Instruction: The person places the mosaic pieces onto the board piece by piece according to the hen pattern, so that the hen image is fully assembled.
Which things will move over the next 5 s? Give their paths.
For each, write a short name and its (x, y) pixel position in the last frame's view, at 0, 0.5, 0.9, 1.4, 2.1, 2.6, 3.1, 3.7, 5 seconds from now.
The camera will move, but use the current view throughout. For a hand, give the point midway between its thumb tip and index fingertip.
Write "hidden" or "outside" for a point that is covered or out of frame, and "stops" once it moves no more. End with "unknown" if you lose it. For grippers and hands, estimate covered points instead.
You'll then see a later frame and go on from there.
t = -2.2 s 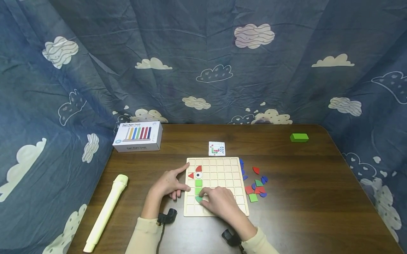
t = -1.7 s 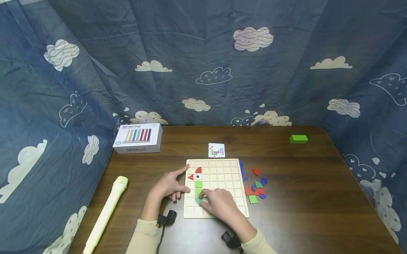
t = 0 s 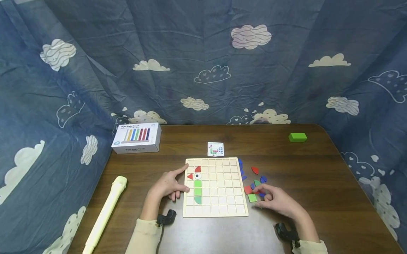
green square tile: (252, 198) (253, 198) (246, 191) (215, 192) (206, 200) stops
right hand: (258, 197) (258, 198) (252, 191) (222, 193) (213, 199) (212, 198) (212, 198) (252, 178) (260, 180)

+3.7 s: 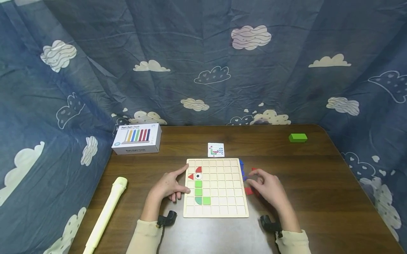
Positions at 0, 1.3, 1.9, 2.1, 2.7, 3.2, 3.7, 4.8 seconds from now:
teal quarter-circle tile: hidden (257, 182) (257, 180) (257, 184) (256, 181) (257, 180) (256, 181) (223, 193)
right hand: (252, 178) (261, 180) (263, 181) (264, 179) (262, 180) (262, 180) (261, 181) (227, 194)

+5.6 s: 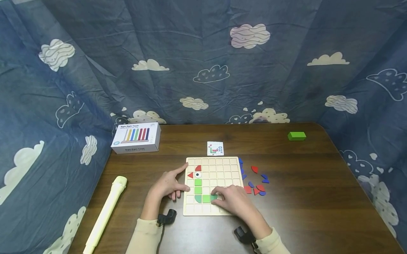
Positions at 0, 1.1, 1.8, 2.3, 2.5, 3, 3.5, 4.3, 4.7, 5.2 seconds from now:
red quarter-circle tile: (254, 169) (254, 169) (254, 169) (254, 170) (254, 170) (232, 175) (207, 189) stops
right hand: (217, 198) (217, 198) (259, 168) (260, 169) (260, 171) (239, 176) (214, 189) (212, 187) (245, 181) (252, 189)

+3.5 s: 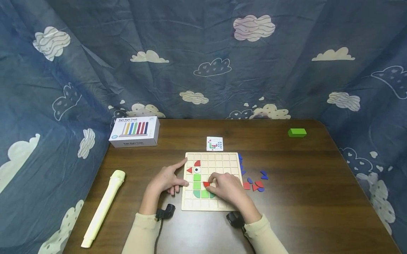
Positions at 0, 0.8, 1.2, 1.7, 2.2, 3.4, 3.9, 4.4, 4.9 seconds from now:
red square tile: (247, 186) (247, 186) (247, 186) (247, 187) (223, 183) (213, 186) stops
right hand: (214, 185) (211, 183) (245, 178) (251, 186) (228, 182) (243, 177) (259, 185) (265, 182) (265, 178)

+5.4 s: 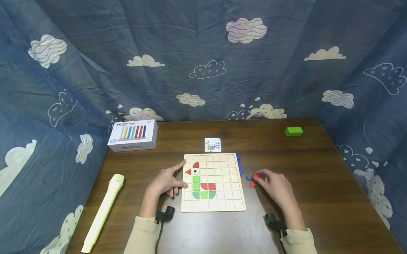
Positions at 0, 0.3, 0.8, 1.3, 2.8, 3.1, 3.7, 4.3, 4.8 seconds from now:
red quarter-circle tile: (257, 176) (235, 180) (220, 187) stops
right hand: (260, 175) (239, 180) (224, 186) (223, 186) (254, 183) (252, 183) (254, 181) (255, 182) (251, 183)

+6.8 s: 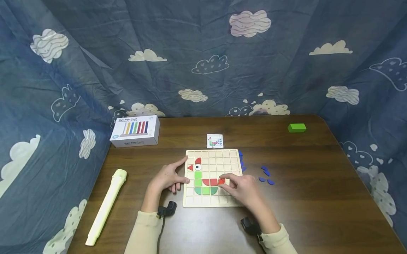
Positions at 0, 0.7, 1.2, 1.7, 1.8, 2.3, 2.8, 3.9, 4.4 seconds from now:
red triangle tile: (222, 181) (206, 199) stops
right hand: (226, 182) (209, 198) (210, 198) (210, 199) (212, 197) (251, 151) (246, 153) (251, 155) (252, 155)

